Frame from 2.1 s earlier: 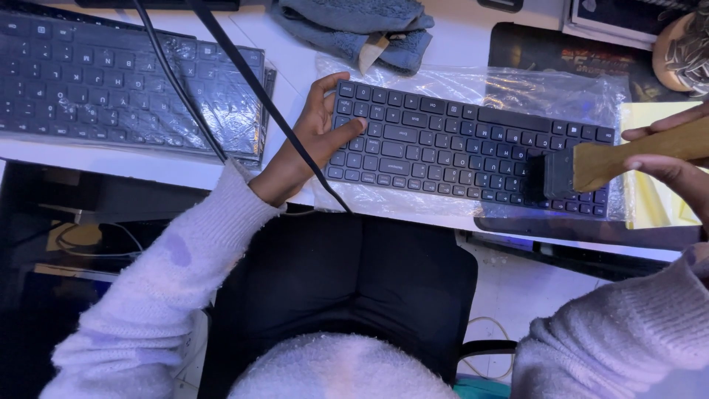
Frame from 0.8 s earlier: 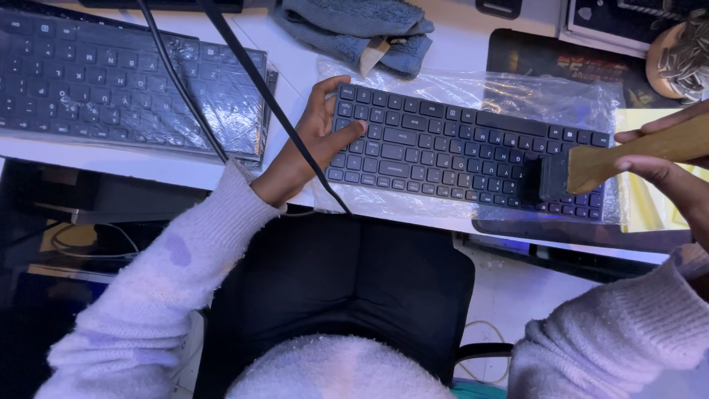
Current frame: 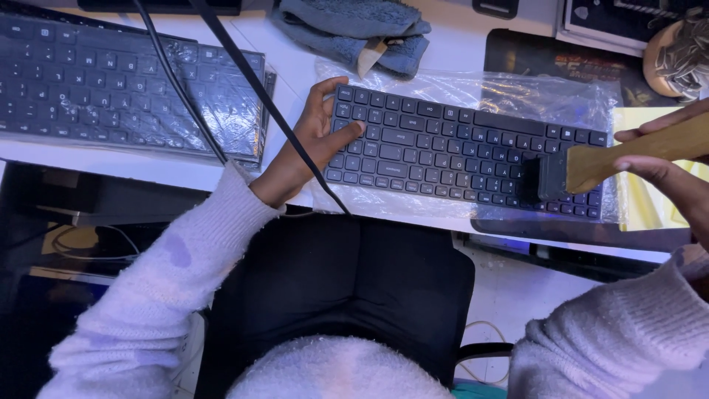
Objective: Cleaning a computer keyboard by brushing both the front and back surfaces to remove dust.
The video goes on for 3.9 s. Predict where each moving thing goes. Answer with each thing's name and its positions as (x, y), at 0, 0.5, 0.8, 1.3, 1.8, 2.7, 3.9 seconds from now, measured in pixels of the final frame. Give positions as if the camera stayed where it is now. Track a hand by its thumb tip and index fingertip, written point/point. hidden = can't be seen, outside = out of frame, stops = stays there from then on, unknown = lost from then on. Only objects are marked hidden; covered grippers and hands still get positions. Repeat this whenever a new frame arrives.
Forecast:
wooden brush with yellow handle: (627, 155) (628, 155) (627, 154) (629, 153) (628, 152) (628, 153) (661, 174)
right hand: (646, 169)/(613, 165) (648, 169)/(607, 163) (649, 172)/(607, 163) (649, 171)/(609, 157) (642, 175)/(609, 156) (640, 177)/(612, 170) (655, 143)/(634, 137)

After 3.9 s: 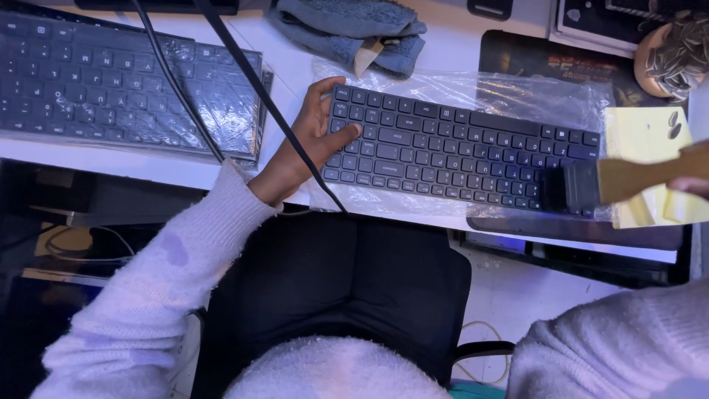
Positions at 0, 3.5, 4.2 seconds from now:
wooden brush with yellow handle: (654, 174) (655, 144) (653, 153)
right hand: (647, 143)/(627, 138) (677, 132)/(681, 120) (662, 155)/(673, 128)

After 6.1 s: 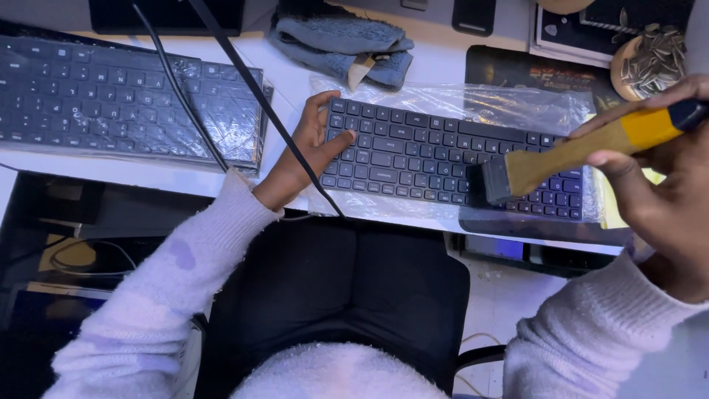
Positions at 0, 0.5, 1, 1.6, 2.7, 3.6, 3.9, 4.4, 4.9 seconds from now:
wooden brush with yellow handle: (576, 152) (570, 139) (565, 105) (553, 105) (522, 94) (510, 133) (506, 103) (474, 122) (457, 126)
right hand: (589, 154)/(639, 109) (577, 140)/(581, 117) (579, 97)/(649, 70) (562, 96)/(640, 76) (526, 107)/(600, 83) (505, 154)/(594, 92) (494, 121)/(589, 83) (468, 142)/(555, 100) (452, 142)/(538, 102)

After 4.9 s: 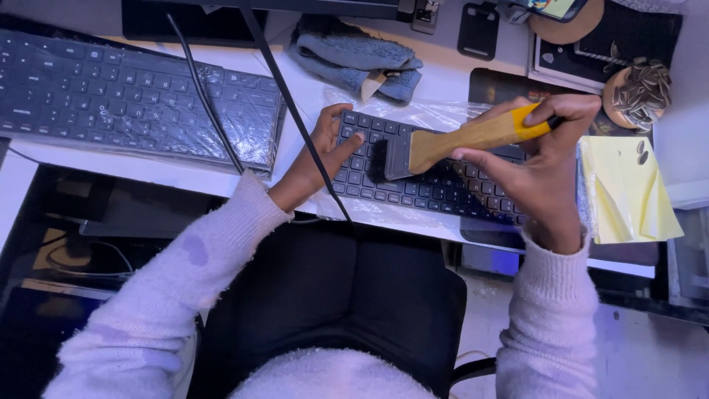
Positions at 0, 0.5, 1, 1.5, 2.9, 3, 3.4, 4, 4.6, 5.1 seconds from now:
wooden brush with yellow handle: (463, 140) (450, 135) (440, 122) (433, 133) (436, 125) (439, 129) (445, 117) (442, 131) (436, 127) (466, 111)
left hand: (360, 135)/(354, 108) (358, 129)/(354, 107) (356, 127)/(353, 106) (351, 122)/(353, 108) (347, 120)/(355, 109) (347, 120)/(354, 109) (347, 120)/(353, 107) (348, 118)/(354, 107) (345, 115)/(349, 104) (357, 128)/(352, 106)
right hand: (457, 154)/(538, 120) (441, 154)/(519, 126) (428, 141)/(498, 139) (432, 147)/(506, 126) (433, 139)/(507, 120) (436, 143)/(509, 117) (438, 131)/(512, 117) (449, 138)/(524, 119) (428, 135)/(469, 106) (456, 136)/(461, 113)

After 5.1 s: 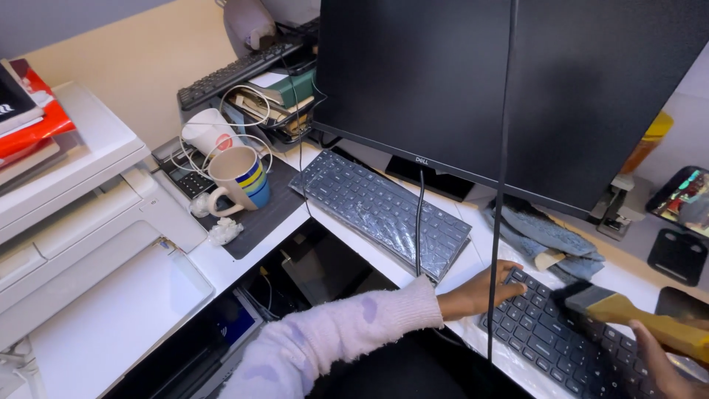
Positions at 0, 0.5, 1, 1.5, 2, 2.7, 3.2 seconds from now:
wooden brush with yellow handle: (648, 323) (641, 347) (696, 371) outside outside outside outside
right hand: (630, 341)/(641, 323) (637, 371)/outside (697, 397)/outside outside outside outside outside

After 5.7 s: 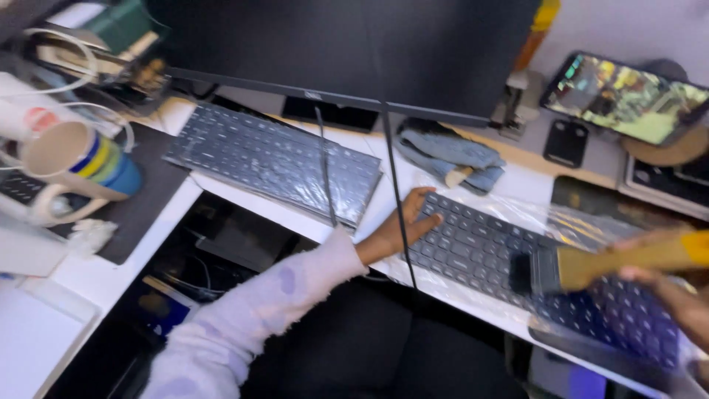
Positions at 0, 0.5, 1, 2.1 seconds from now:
wooden brush with yellow handle: (620, 260) (568, 258) (577, 222) (547, 234)
right hand: (625, 270)/(627, 249) (571, 267)/(642, 226) (562, 226)/(653, 226) (539, 241)/(624, 234)

